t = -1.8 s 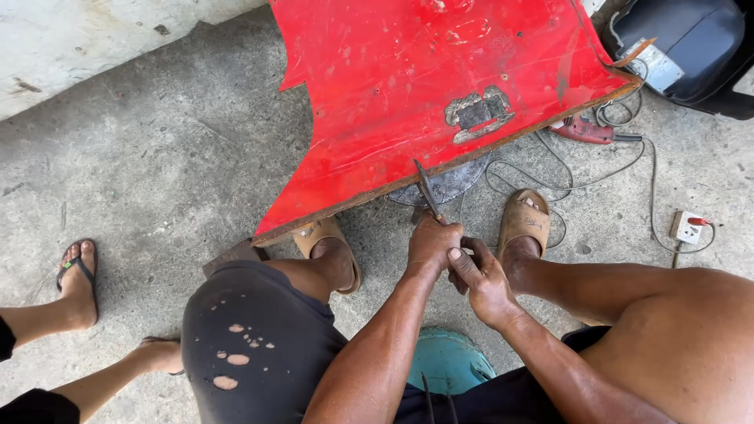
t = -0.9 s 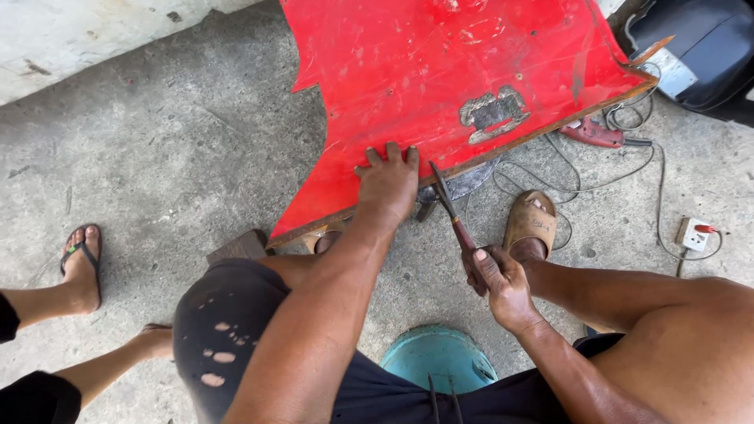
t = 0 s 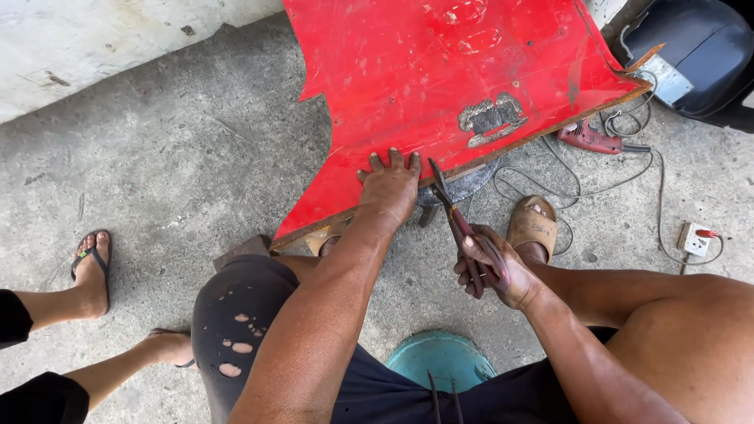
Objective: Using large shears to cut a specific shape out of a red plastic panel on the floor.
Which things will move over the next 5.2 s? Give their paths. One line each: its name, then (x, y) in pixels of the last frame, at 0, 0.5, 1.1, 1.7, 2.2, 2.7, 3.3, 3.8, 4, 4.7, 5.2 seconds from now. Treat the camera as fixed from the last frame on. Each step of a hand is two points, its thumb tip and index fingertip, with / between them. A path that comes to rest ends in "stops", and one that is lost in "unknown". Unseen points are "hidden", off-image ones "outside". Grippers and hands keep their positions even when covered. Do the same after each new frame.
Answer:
left hand: (406, 183)/(414, 155) (442, 208)/(430, 221) (479, 235)/(466, 237) (477, 238)/(470, 241) (433, 206)/(414, 166) (402, 184)/(405, 148) (406, 183)/(412, 149) (425, 196)/(416, 155) (472, 211)/(442, 220) (485, 230)/(466, 233) (483, 232)/(470, 241)
right hand: (463, 235)/(460, 233) (454, 251)/(461, 247) (488, 242)/(476, 266) (470, 257)/(468, 261) (472, 248)/(466, 247) (479, 252)/(467, 242) (446, 242)/(460, 255) (449, 252)/(455, 244) (449, 255)/(458, 248) (474, 233)/(469, 267) (472, 240)/(467, 265)

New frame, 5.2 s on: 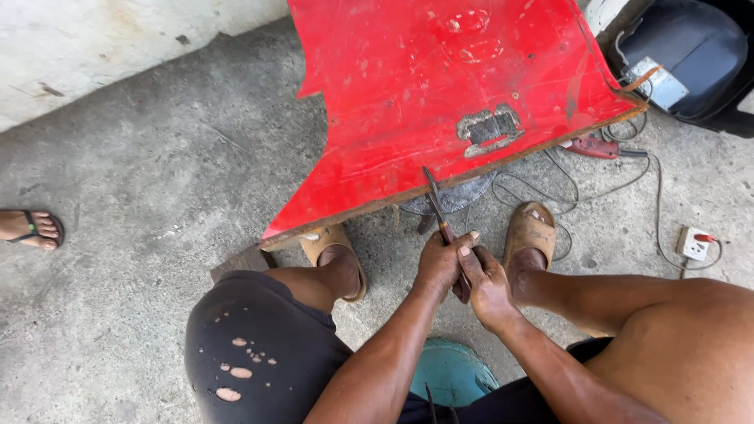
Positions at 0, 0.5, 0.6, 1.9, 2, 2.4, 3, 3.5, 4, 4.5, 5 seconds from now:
large metal shears with maroon handles: (445, 228) (453, 227) (455, 230) (451, 218) (450, 216) (448, 215) (446, 216) (446, 218) (451, 220) (444, 219) (451, 213)
left hand: (477, 238)/(464, 246) (407, 214)/(400, 162) (415, 202)/(402, 161) (420, 199)/(410, 162) (429, 208)/(422, 169) (474, 223)/(462, 231) (478, 226)/(464, 236) (464, 222)/(454, 235) (422, 195)/(403, 157) (414, 188)/(405, 156) (420, 189)/(407, 161)
right hand: (465, 246)/(461, 272) (478, 242)/(472, 262) (474, 246)/(469, 264) (458, 249)/(458, 242) (458, 247)/(456, 242) (454, 246)/(459, 244) (468, 234)/(466, 257) (468, 239)/(463, 258) (478, 233)/(472, 251) (478, 253)/(460, 239) (456, 231)/(466, 217)

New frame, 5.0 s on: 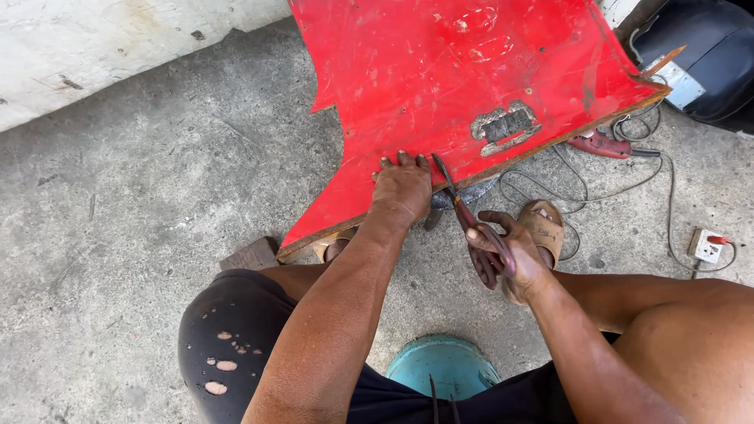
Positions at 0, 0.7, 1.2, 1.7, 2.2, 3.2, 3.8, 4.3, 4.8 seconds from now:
left hand: (431, 188)/(417, 159) (481, 218)/(473, 226) (484, 222)/(474, 225) (481, 229)/(474, 234) (434, 214)/(412, 160) (422, 196)/(418, 157) (442, 209)/(443, 179) (479, 214)/(471, 225) (484, 212)/(473, 227)
right hand: (467, 232)/(478, 217) (464, 238)/(471, 244) (479, 226)/(473, 260) (479, 238)/(474, 260) (488, 229)/(479, 254) (470, 239)/(478, 232) (465, 233)/(468, 235) (470, 238)/(478, 246) (480, 226)/(476, 246)

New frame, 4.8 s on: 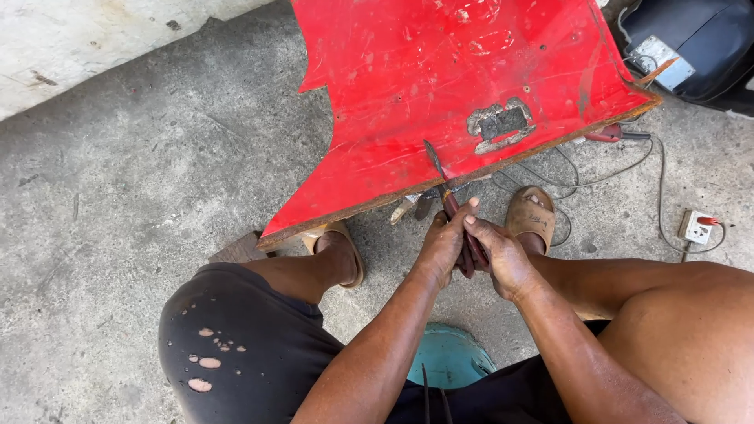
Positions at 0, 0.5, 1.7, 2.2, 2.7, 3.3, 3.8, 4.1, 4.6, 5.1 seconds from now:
large metal shears with maroon handles: (449, 200) (448, 201) (455, 207) (458, 205) (454, 200) (455, 203) (460, 210) stops
left hand: (475, 202)/(465, 218) (475, 215)/(466, 221) (421, 192)/(410, 149) (414, 194)/(411, 154) (418, 195)/(413, 158) (376, 184)/(352, 163) (419, 196)/(405, 178) (483, 213)/(451, 229) (499, 221)/(484, 230) (493, 220)/(484, 230)
right hand: (470, 217)/(467, 237) (468, 219)/(468, 245) (465, 227)/(463, 231) (467, 233)/(471, 230) (459, 226)/(459, 224) (460, 221)/(464, 239) (474, 235)/(475, 239) (473, 238)/(474, 242) (509, 219)/(491, 242) (491, 218)/(493, 249)

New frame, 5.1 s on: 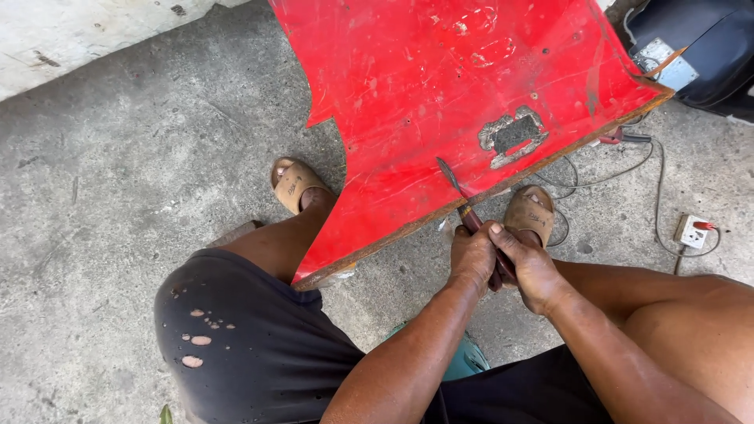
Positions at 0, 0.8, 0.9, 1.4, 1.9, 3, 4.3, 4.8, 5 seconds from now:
large metal shears with maroon handles: (468, 214) (463, 206) (462, 207) (462, 210) (459, 208) (462, 209) (458, 202) stops
left hand: (495, 224)/(484, 233) (497, 214)/(486, 225) (494, 214)/(485, 227) (493, 218)/(490, 238) (433, 193)/(417, 162) (445, 211)/(452, 189) (489, 210)/(478, 232) (428, 184)/(420, 160) (423, 173)/(423, 169)
right hand: (495, 224)/(495, 255) (487, 212)/(477, 238) (491, 210)/(481, 231) (489, 222)/(482, 244) (492, 251)/(477, 227) (454, 234)/(461, 227) (484, 212)/(471, 219) (481, 216)/(472, 232) (482, 224)/(469, 225)

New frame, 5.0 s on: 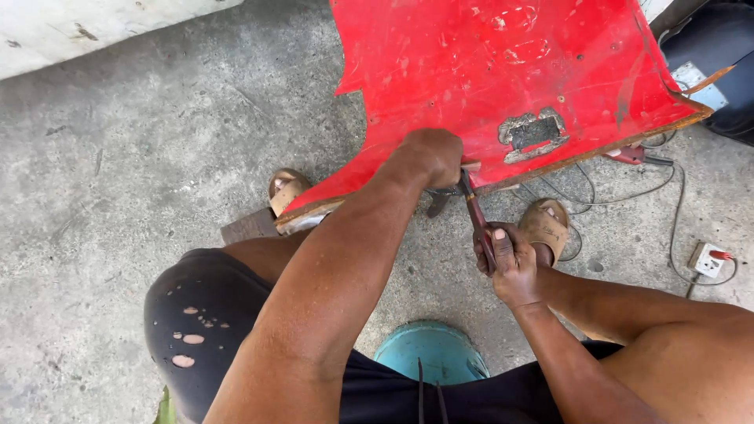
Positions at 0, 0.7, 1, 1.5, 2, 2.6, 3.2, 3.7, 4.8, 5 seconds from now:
large metal shears with maroon handles: (472, 203) (477, 192) (474, 193) (481, 199) (478, 199) (476, 200) (480, 199) (494, 203) (619, 268) (592, 238)
red panel with rusty edges: (490, 91) (494, 89) (489, 88) (494, 92) (494, 92) (494, 92) (494, 92) (486, 90) (461, 109) (445, 114)
left hand: (442, 175)/(443, 171) (450, 185)/(441, 173) (443, 191)/(445, 177) (467, 204)/(471, 184) (526, 223)/(499, 217) (514, 222)/(495, 228) (381, 142)/(350, 124) (378, 197)/(367, 206) (465, 261)/(477, 277) (498, 265)/(502, 279)
right hand: (498, 229)/(485, 230) (485, 197)/(492, 194) (486, 210)/(492, 210) (481, 222)/(495, 229) (500, 215)/(494, 224) (515, 206)/(491, 219) (502, 212)/(497, 226) (512, 222)/(507, 224) (635, 310)/(616, 298) (570, 277)/(584, 263)

